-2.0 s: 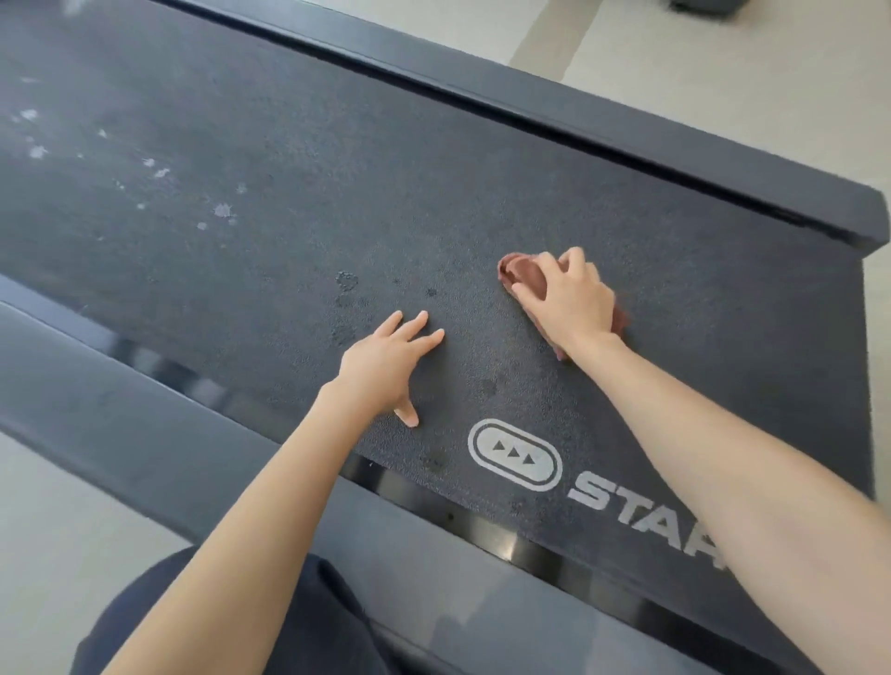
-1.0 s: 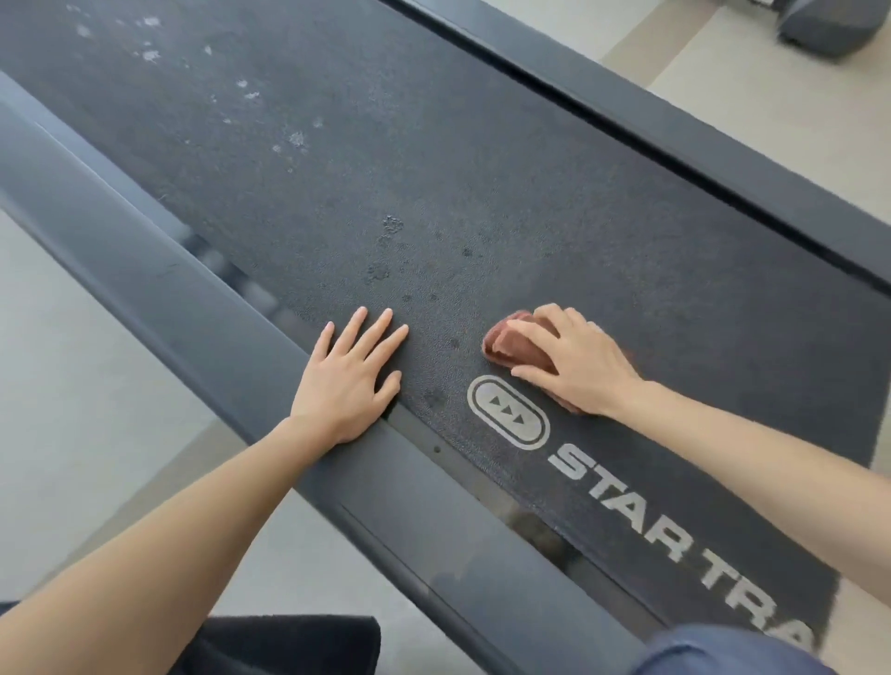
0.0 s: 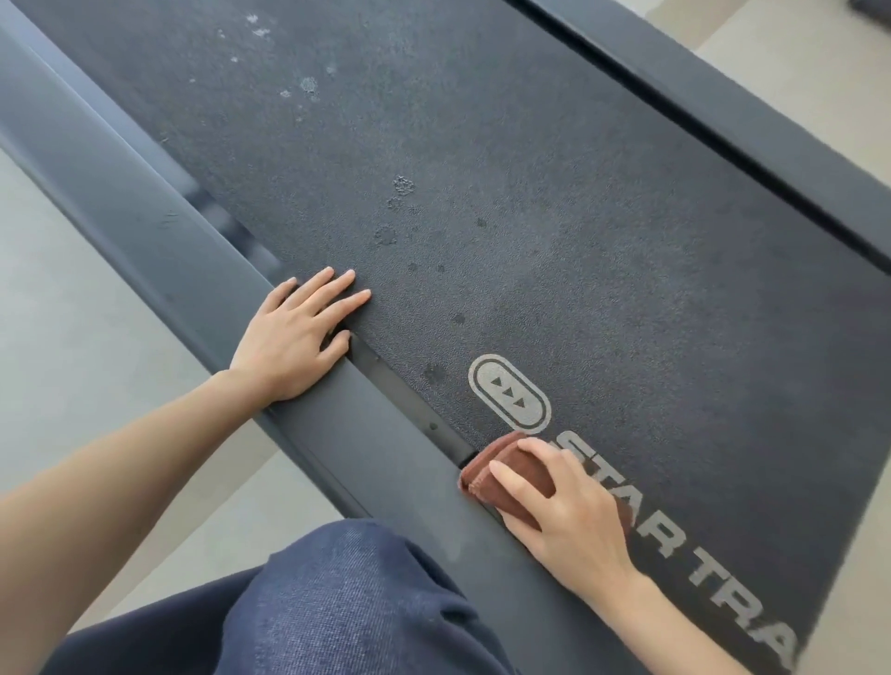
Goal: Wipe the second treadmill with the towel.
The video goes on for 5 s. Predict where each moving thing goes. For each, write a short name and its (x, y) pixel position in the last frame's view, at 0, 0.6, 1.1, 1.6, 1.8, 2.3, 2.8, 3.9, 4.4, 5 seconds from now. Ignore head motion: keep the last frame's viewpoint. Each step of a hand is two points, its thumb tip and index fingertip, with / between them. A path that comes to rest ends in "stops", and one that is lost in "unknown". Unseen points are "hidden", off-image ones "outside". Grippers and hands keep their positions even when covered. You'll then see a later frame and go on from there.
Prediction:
reddish-brown folded towel: (523, 477) (479, 329) (459, 204) (508, 375) (507, 291) (499, 163) (437, 291) (395, 326) (331, 153) (368, 326)
left hand: (348, 328)/(365, 290) (344, 329)/(363, 294) (343, 329)/(363, 296) (340, 327)/(361, 297) (339, 328)/(359, 297) (339, 328)/(361, 299) (340, 328)/(361, 301) (295, 275)/(287, 236) (222, 214)/(220, 175) (230, 220)/(226, 179)
right hand: (502, 504)/(496, 460) (466, 353)/(482, 304) (451, 203)/(468, 189) (493, 382)/(499, 352) (490, 295)/(506, 276) (477, 162)/(504, 150) (416, 296)/(432, 275) (365, 335)/(388, 311) (306, 155)/(329, 135) (340, 324)/(364, 307)

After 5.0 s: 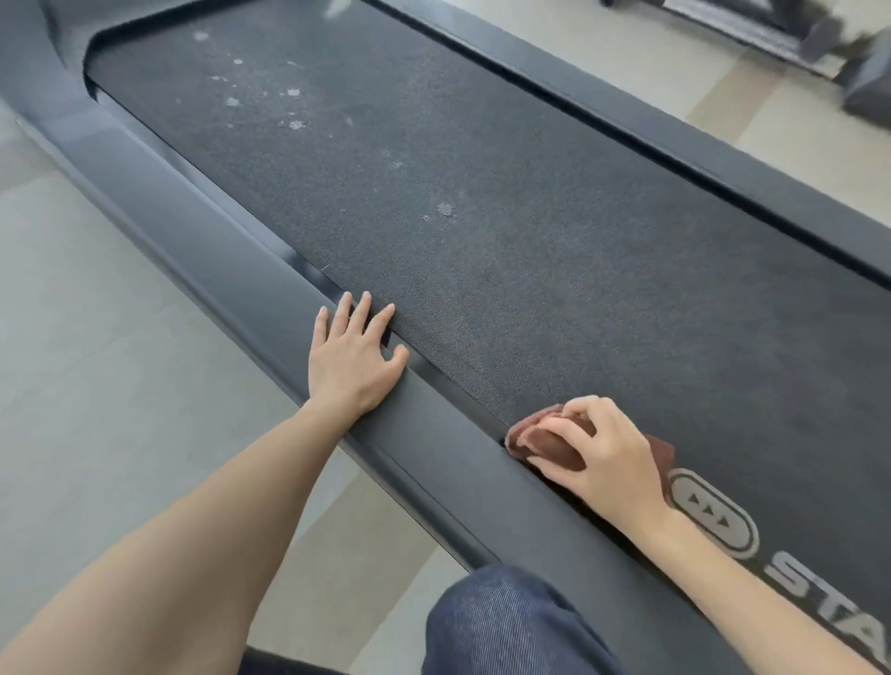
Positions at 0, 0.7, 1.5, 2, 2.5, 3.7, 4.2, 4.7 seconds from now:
reddish-brown folded towel: (561, 447) (467, 335) (445, 210) (429, 201) (403, 287) (419, 428) (415, 425) (428, 260)
left hand: (401, 341)/(390, 300) (347, 298)/(353, 268) (316, 264)/(326, 234) (307, 259)/(325, 241) (307, 260)/(324, 242) (290, 304)/(308, 283) (291, 295)/(315, 270) (358, 262)/(373, 231)
right hand: (532, 446)/(548, 425) (447, 346)/(465, 317) (431, 212)/(448, 195) (411, 202)/(426, 188) (388, 292)/(394, 274) (399, 439)/(390, 407) (401, 444)/(389, 405) (411, 265)/(421, 245)

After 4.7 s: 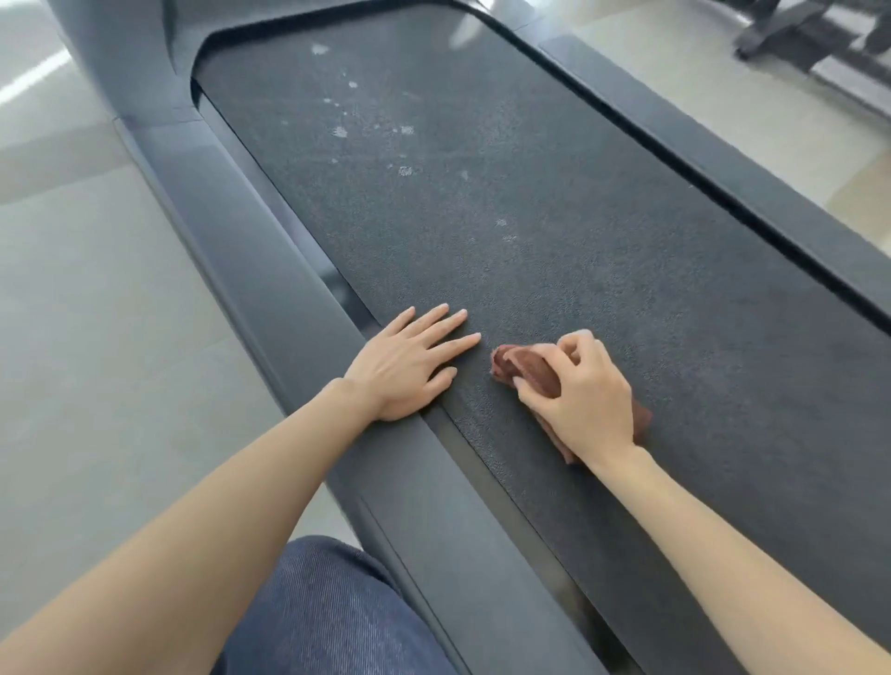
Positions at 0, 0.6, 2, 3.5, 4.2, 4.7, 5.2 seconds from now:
reddish-brown folded towel: (540, 379) (509, 380) (542, 202) (427, 153) (385, 108) (360, 108) (312, 92)
left hand: (455, 364)/(479, 327) (386, 310)/(415, 280) (339, 241)/(376, 228) (303, 168)/(328, 152) (249, 128)/(254, 110) (242, 123)/(253, 109) (238, 123)/(253, 114)
right hand: (518, 380)/(534, 357) (492, 388)/(510, 358) (533, 192)/(561, 190) (413, 150)/(426, 137) (370, 104)/(387, 95) (346, 110)/(353, 94) (299, 94)/(305, 81)

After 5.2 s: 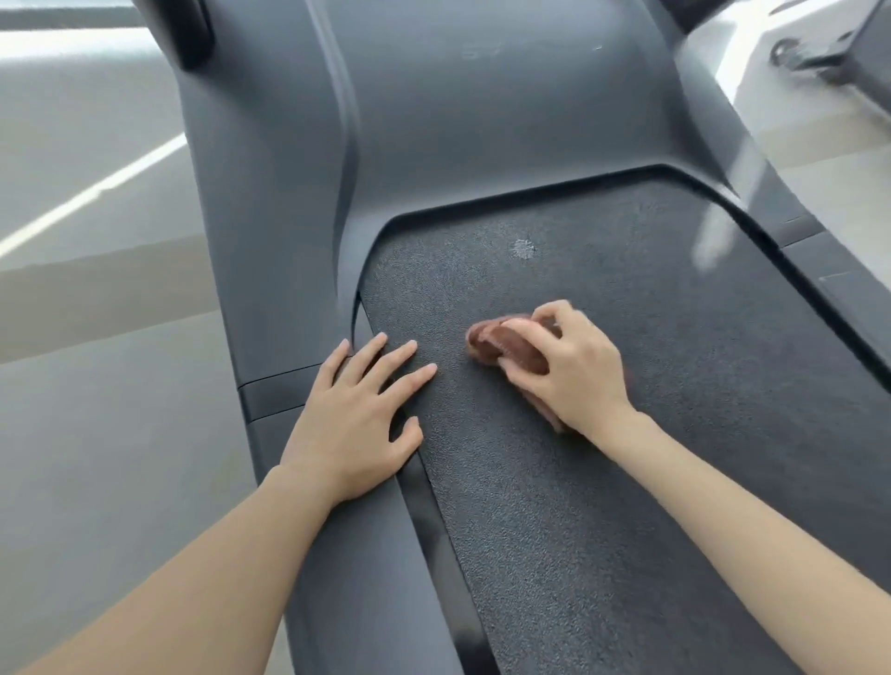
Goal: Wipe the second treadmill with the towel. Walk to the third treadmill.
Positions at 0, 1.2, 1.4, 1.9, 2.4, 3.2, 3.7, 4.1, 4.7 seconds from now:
reddish-brown folded towel: (521, 351) (499, 252) (552, 210) (547, 237) (522, 456) (568, 650) outside outside outside
left hand: (416, 416)/(430, 370) (409, 415)/(426, 377) (410, 413)/(426, 377) (411, 415)/(426, 377) (415, 416)/(433, 363) (418, 407)/(432, 364) outside/(470, 586) outside outside
right hand: (503, 354)/(511, 326) (485, 253)/(496, 227) (546, 199)/(573, 197) (533, 236)/(552, 217) (503, 464)/(519, 428) (539, 657)/(559, 604) outside outside outside

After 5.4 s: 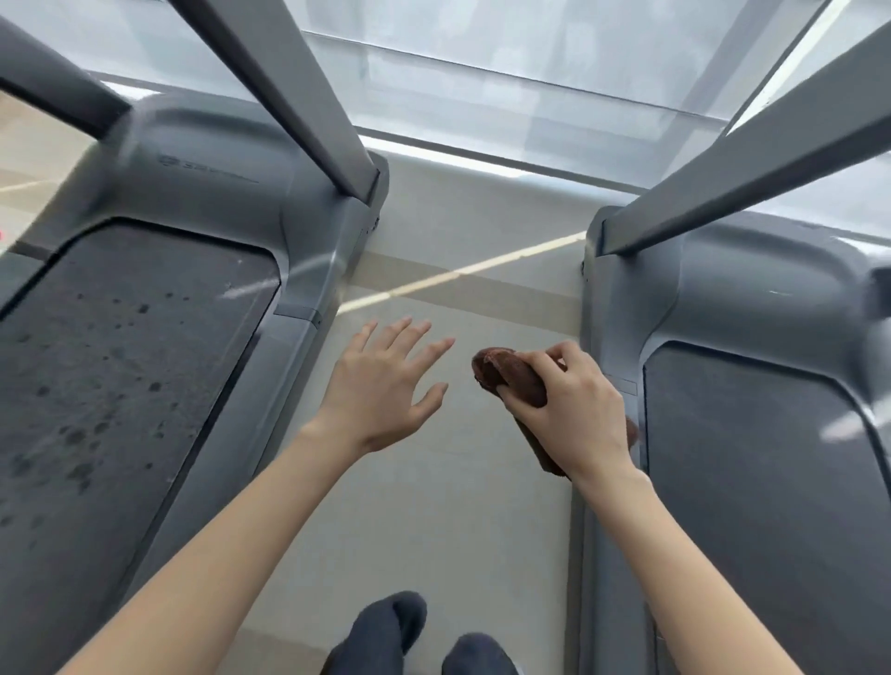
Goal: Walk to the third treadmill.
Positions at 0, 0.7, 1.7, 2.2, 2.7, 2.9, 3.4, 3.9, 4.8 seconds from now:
reddish-brown folded towel: (526, 385) (537, 341) outside hidden hidden hidden hidden hidden hidden
left hand: (441, 381)/(446, 333) (21, 404)/(186, 190) unknown
right hand: (506, 390)/(522, 367) (440, 363)/(517, 234) outside unknown

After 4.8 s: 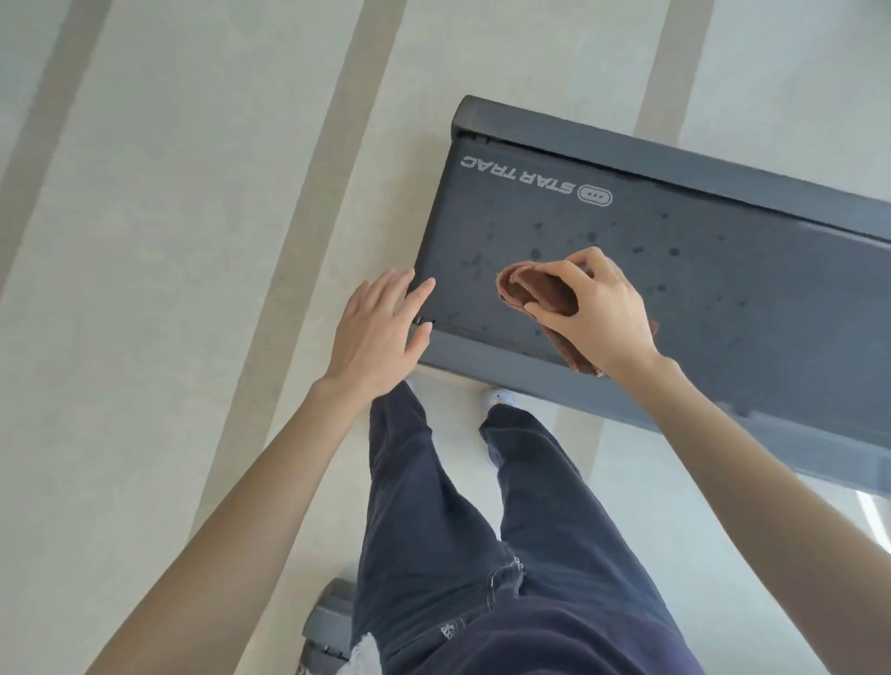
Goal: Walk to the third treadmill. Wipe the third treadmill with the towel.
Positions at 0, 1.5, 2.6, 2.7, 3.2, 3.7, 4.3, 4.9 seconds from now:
reddish-brown folded towel: (551, 295) (481, 237) (456, 295) (445, 313) (450, 232) (435, 258) (462, 321) (467, 337)
left hand: (423, 317)/(425, 276) (440, 291)/(443, 272) (429, 310)/(427, 287) (425, 320)/(420, 301) (416, 325)/(412, 308) (413, 325)/(410, 307) (426, 312)/(423, 289) (455, 303)/(460, 279)
right hand: (531, 304)/(537, 272) (473, 237)/(481, 225) (447, 295)/(451, 285) (437, 313)/(439, 303) (440, 232)/(451, 221) (425, 259)/(431, 245) (456, 321)/(457, 312) (460, 337)/(465, 326)

